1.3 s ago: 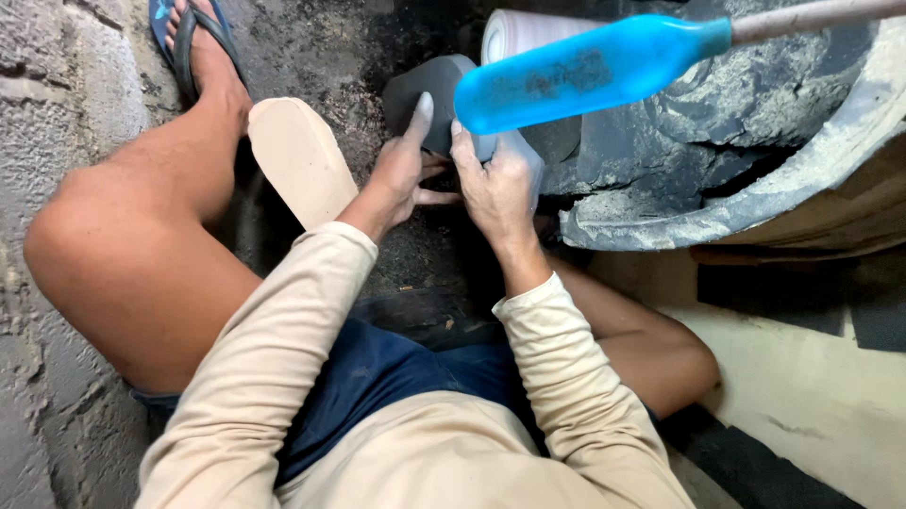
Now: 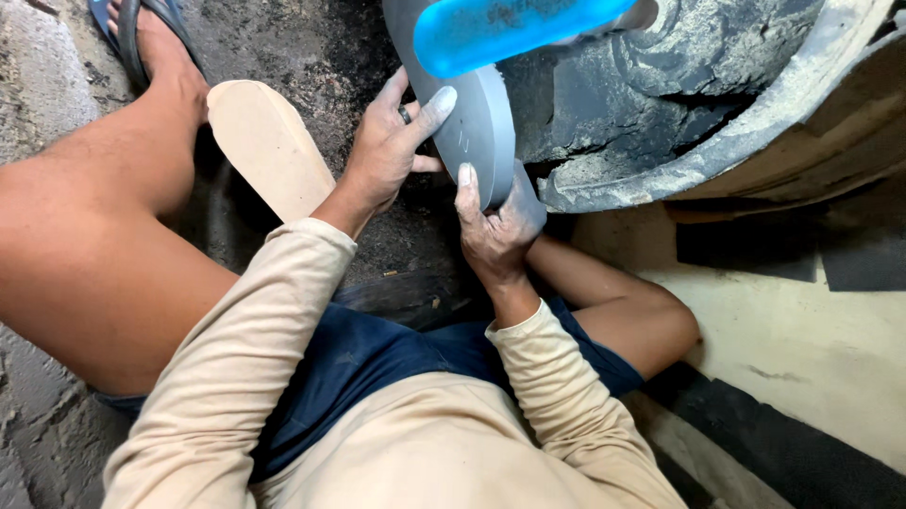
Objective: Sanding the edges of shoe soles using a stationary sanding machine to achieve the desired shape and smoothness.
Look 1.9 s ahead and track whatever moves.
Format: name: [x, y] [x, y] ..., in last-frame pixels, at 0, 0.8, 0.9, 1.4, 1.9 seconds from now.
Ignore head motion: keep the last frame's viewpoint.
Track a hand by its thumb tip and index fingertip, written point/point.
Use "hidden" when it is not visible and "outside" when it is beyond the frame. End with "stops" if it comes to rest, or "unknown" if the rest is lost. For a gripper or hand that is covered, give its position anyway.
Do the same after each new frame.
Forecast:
dark gray shoe sole: [460, 96] [468, 102] [471, 111] [481, 195] [428, 247]
left hand: [448, 99]/[444, 61] [441, 67]/[449, 50] [450, 80]/[458, 59] [467, 166]/[449, 117] [259, 213]/[354, 178]
right hand: [466, 170]/[479, 160] [477, 195]/[488, 196] [481, 210]/[494, 208] [484, 316]/[497, 309] [473, 332]/[440, 335]

